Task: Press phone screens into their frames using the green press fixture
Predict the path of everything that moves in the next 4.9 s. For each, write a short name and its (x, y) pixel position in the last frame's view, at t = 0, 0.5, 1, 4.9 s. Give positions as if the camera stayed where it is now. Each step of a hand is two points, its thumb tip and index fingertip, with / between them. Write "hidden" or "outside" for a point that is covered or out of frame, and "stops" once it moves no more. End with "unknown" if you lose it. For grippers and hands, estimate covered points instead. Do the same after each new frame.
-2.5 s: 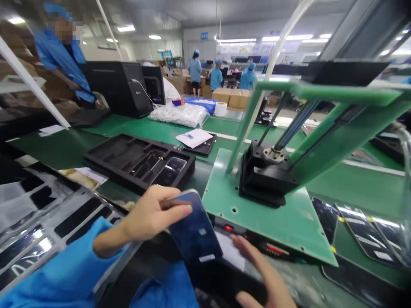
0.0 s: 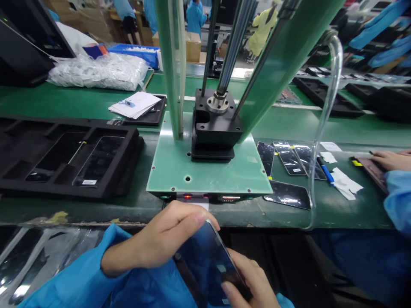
dark phone with small stickers: (209, 265) (294, 246) (346, 211) hidden
left hand: (205, 214)/(217, 232) (201, 175)/(201, 162) (207, 176)/(209, 159) (214, 191)/(213, 161)

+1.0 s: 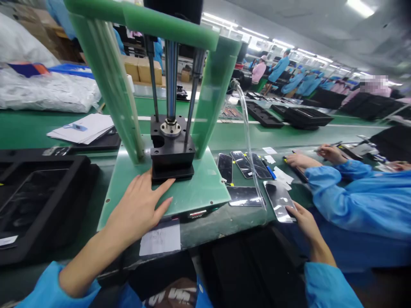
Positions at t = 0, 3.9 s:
left hand: (170, 197)/(172, 178) (178, 211)/(175, 180)

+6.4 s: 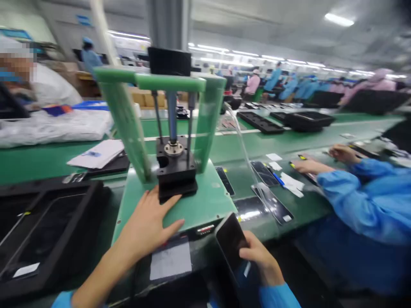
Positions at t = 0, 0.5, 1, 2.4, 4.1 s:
black phone with white label: (236, 248) (234, 249) (235, 250) (235, 249) (175, 172)
right hand: (242, 256)/(229, 249) (240, 256)/(232, 251) (240, 256)/(235, 255) (240, 256)/(231, 252) (176, 172)/(183, 171)

